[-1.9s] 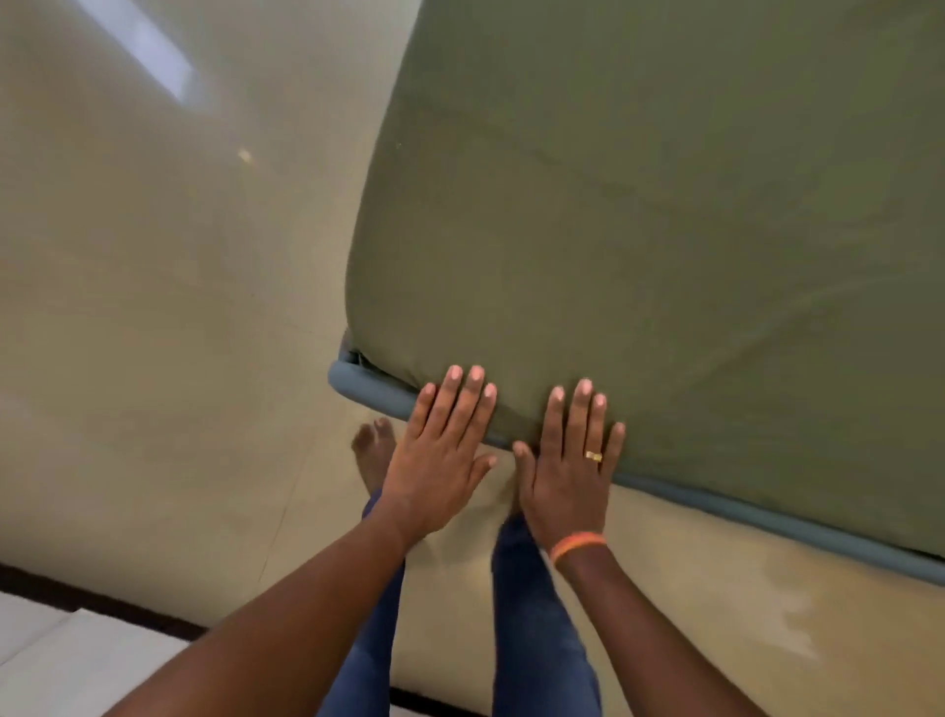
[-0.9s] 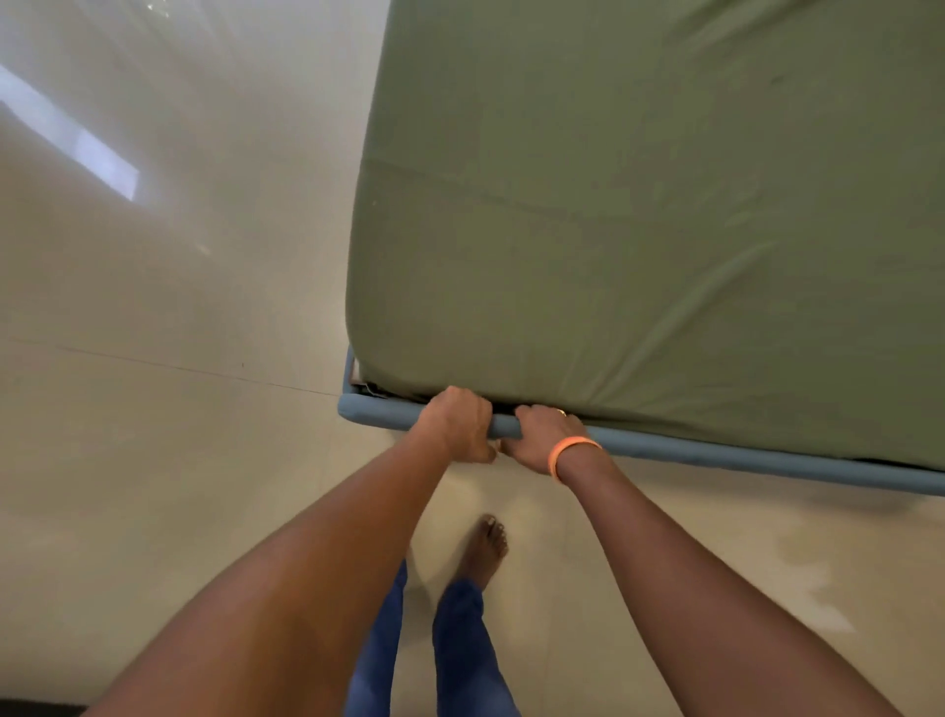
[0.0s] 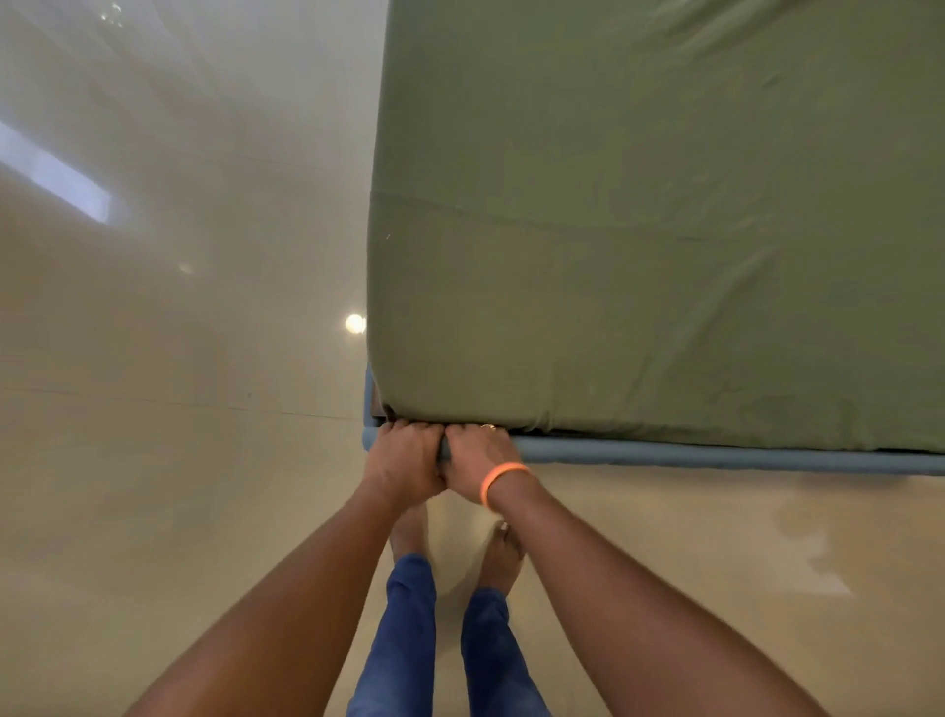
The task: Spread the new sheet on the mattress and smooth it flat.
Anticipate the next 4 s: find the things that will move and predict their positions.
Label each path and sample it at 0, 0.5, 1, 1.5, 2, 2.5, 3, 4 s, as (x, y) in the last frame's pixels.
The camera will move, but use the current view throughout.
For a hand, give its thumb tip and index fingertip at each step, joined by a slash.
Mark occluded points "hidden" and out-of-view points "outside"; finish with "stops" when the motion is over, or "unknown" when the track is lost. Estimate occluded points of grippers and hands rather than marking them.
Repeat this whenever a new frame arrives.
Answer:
olive green bed sheet: (657, 214) (753, 204) (802, 251) (880, 241) (853, 240) (851, 222) (691, 85) (691, 85)
left hand: (445, 476)/(440, 444) (631, 486)/(640, 458) (749, 487)/(703, 446) (776, 499)/(775, 486) (845, 497)/(834, 469) (841, 495)/(822, 454) (918, 544)/(889, 532) (11, 285)/(32, 345)
right hand: (445, 459)/(454, 442) (672, 485)/(710, 454) (730, 465)/(731, 450) (868, 474)/(866, 451) (837, 481)/(849, 465) (839, 471)/(828, 449) (925, 547)/outside (431, 242)/(415, 275)

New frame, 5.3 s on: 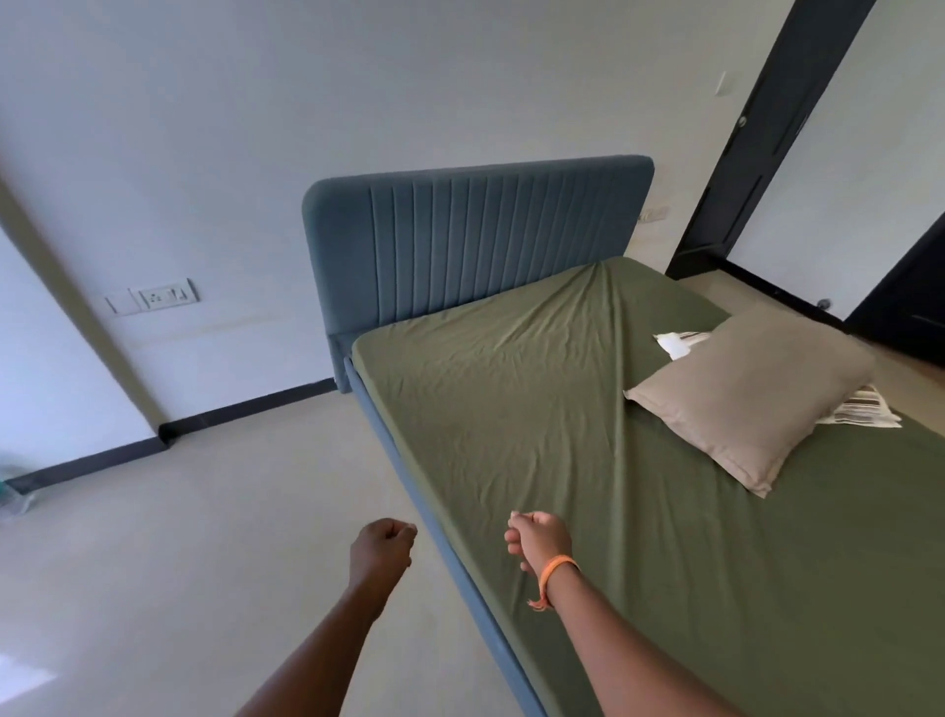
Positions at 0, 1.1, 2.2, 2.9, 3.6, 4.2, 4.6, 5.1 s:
olive green bed sheet: (650, 488) (650, 488) (501, 366) (489, 380) (490, 374) (471, 367) (458, 355) (446, 352)
left hand: (408, 530)/(411, 550) (434, 330)/(441, 326) (421, 353)/(433, 355) (416, 378)/(428, 379) (408, 372)/(409, 376) (382, 363)/(391, 365) (362, 355)/(368, 357) (364, 343)/(353, 344)
right hand: (515, 519)/(510, 531) (465, 324)/(473, 349) (422, 355)/(442, 368) (418, 385)/(432, 386) (407, 384)/(412, 385) (390, 375)/(393, 381) (375, 367)/(375, 370) (372, 369)/(384, 361)

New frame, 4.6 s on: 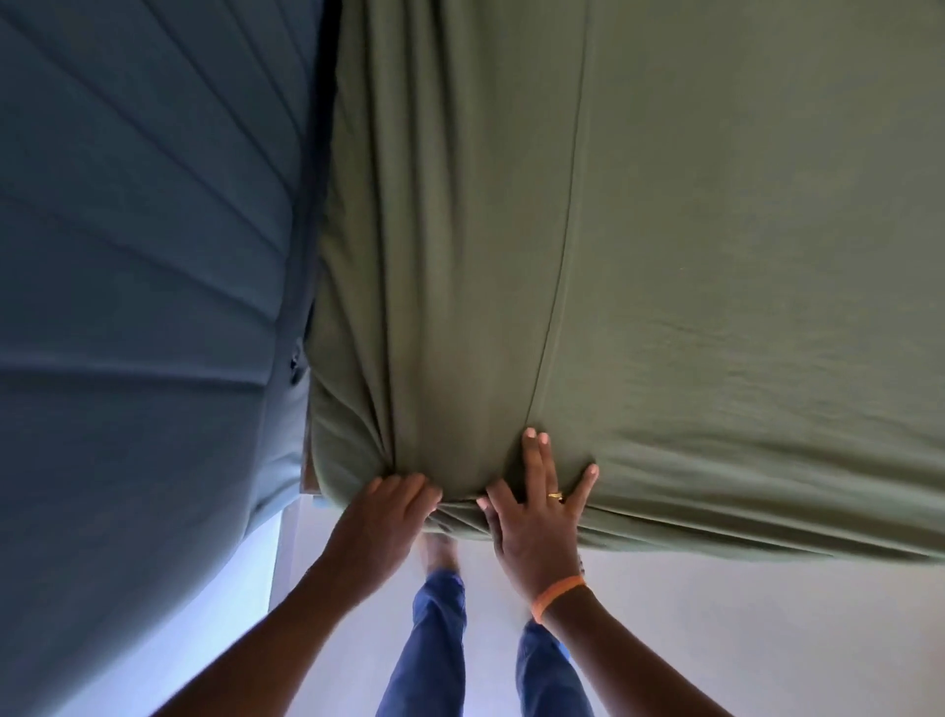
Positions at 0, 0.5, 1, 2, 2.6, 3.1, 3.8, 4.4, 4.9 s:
olive green bed sheet: (635, 266) (573, 285) (517, 295) (520, 282) (534, 273) (542, 269) (600, 262) outside outside
left hand: (415, 510)/(433, 500) (369, 489)/(353, 518) (344, 524)/(327, 515) (312, 421)/(313, 439) (335, 276)/(349, 315) (318, 258)/(353, 305) (420, 438)/(381, 400) (572, 664)/(534, 627) outside
right hand: (486, 497)/(498, 504) (478, 501)/(459, 452) (426, 505)/(397, 445) (337, 459)/(320, 402) (367, 349)/(378, 298) (366, 347)/(375, 294) (487, 369)/(512, 321) (670, 688)/(670, 686) outside

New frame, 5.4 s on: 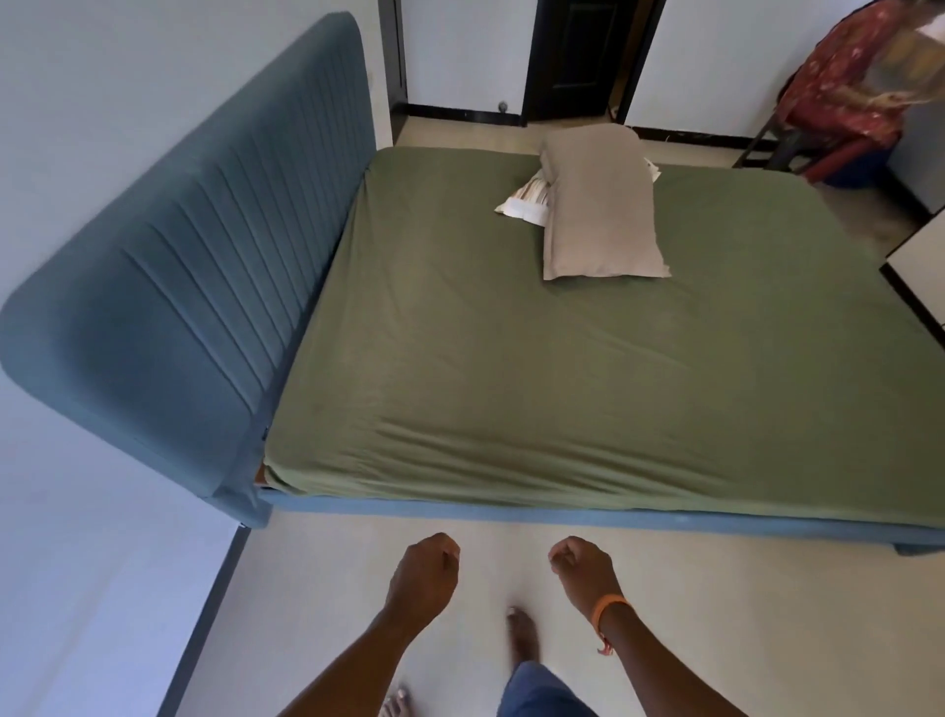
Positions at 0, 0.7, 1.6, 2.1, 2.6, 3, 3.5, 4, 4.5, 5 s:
olive green bed sheet: (591, 325) (558, 386) (534, 402) (539, 389) (539, 376) (524, 371) (523, 369) (520, 371) (520, 370) (528, 369)
left hand: (446, 558)/(459, 562) (582, 515)/(571, 467) (568, 532)/(564, 505) (561, 531)/(559, 508) (569, 520)/(563, 496) (552, 521)/(551, 512) (538, 520)/(526, 493) (521, 516)/(518, 501) (527, 517)/(521, 504) (527, 520)/(513, 490)
right hand: (557, 568)/(551, 570) (593, 503)/(601, 465) (577, 522)/(580, 502) (580, 520)/(581, 502) (573, 516)/(574, 496) (577, 525)/(575, 500) (568, 530)/(564, 526) (537, 520)/(536, 501) (527, 528)/(523, 495) (531, 532)/(525, 497)

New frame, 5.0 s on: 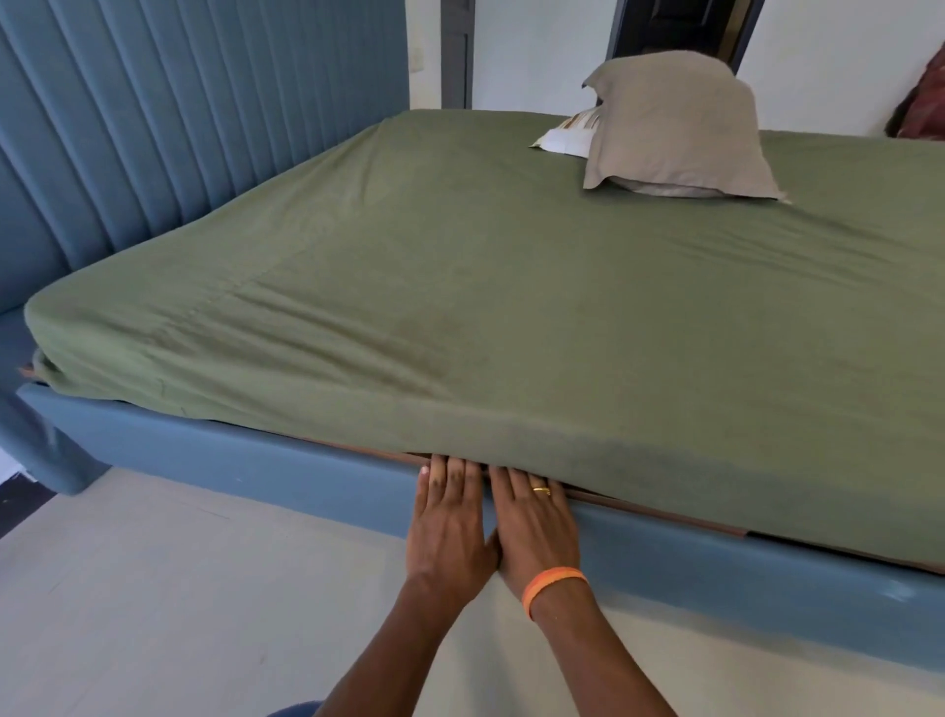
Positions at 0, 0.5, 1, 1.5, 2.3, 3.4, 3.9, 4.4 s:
olive green bed sheet: (546, 303) (551, 303) (550, 303) (544, 303) (605, 302) (689, 320) stops
left hand: (489, 525)/(469, 451) (466, 500)/(456, 517) (420, 442)/(393, 366) (338, 380)/(337, 374) (641, 353)/(607, 324) outside outside outside
right hand: (496, 558)/(494, 474) (486, 558)/(484, 533) (431, 565)/(472, 511) (435, 370)/(487, 351) (584, 465)/(598, 478) outside outside outside

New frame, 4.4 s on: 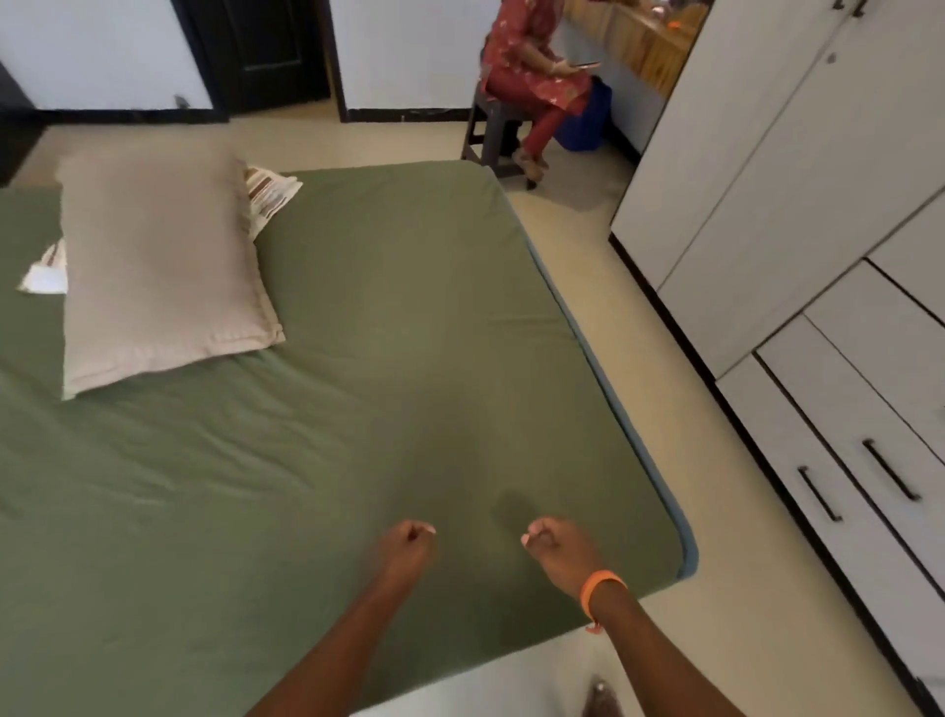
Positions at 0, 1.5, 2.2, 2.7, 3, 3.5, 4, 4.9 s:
olive green bed sheet: (303, 436) (303, 436) (444, 214) (440, 224) (444, 237) (447, 242) (448, 246) (448, 250)
left hand: (427, 536)/(429, 546) (652, 231)/(657, 241) (493, 178)/(479, 205) (479, 199)/(463, 208) (509, 197)/(496, 205) (528, 209)/(510, 218) (511, 209)/(510, 216) (529, 231)/(525, 233)
right hand: (525, 543)/(530, 543) (684, 207)/(667, 207) (512, 183)/(510, 187) (480, 196)/(462, 191) (508, 187)/(495, 194) (515, 193)/(503, 203) (519, 207)/(509, 208) (525, 223)/(516, 227)

